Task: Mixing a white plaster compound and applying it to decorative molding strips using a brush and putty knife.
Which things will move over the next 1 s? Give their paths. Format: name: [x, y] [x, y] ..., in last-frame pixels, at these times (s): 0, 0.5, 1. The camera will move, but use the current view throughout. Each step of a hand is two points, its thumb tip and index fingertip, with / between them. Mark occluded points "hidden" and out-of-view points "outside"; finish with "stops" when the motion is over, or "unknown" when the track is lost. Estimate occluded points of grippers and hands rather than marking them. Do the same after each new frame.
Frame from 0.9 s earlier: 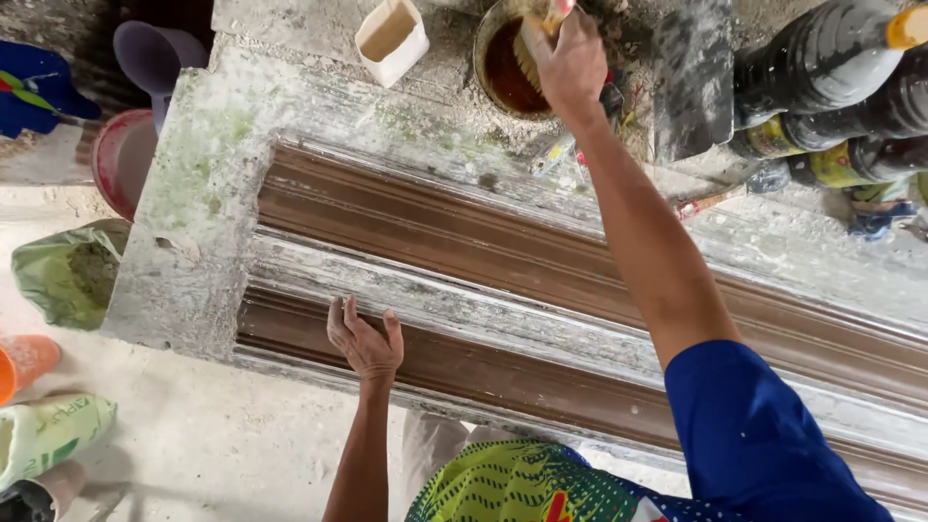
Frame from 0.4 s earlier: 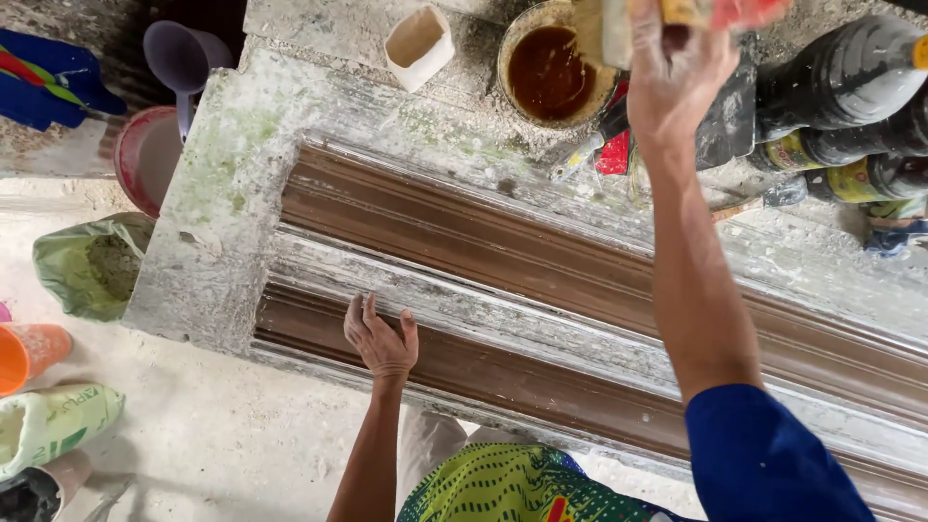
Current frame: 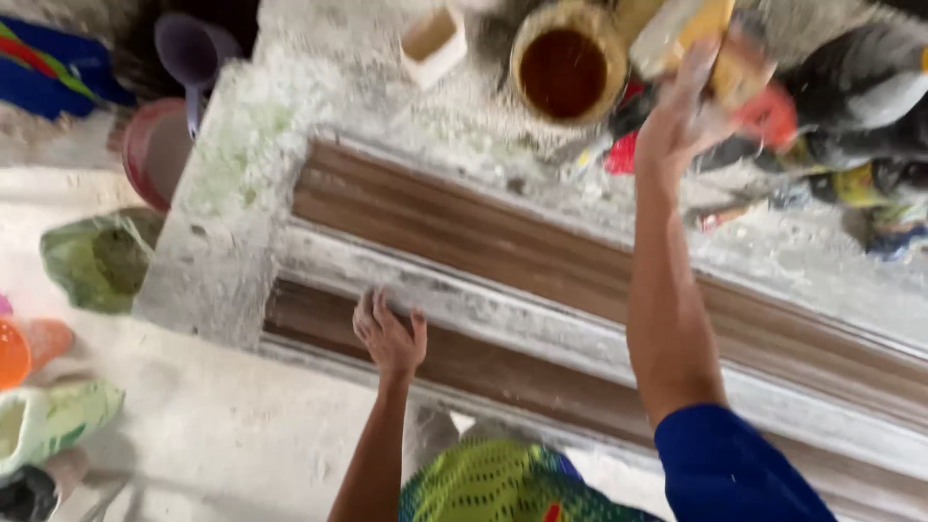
wide paintbrush with red-tipped yellow handle: [699, 39] [613, 164] [525, 287]
left hand: [417, 310]/[383, 293] [434, 331]/[398, 303] [416, 344]/[392, 330]
right hand: [689, 51]/[710, 53] [656, 204]/[654, 176] [567, 320]/[566, 310]

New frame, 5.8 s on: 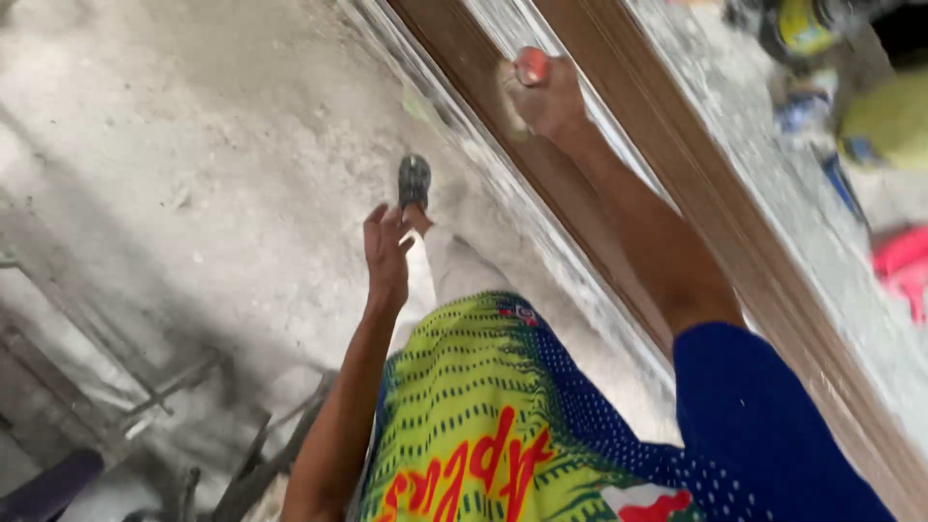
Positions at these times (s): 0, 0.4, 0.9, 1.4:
wide paintbrush with red-tipped yellow handle: [519, 83] outside outside [644, 221]
left hand: [383, 226]/[383, 216] [418, 166]/[409, 161] [372, 5]/[368, 14] outside
right hand: [500, 74]/[511, 89] outside outside [666, 216]/[666, 206]

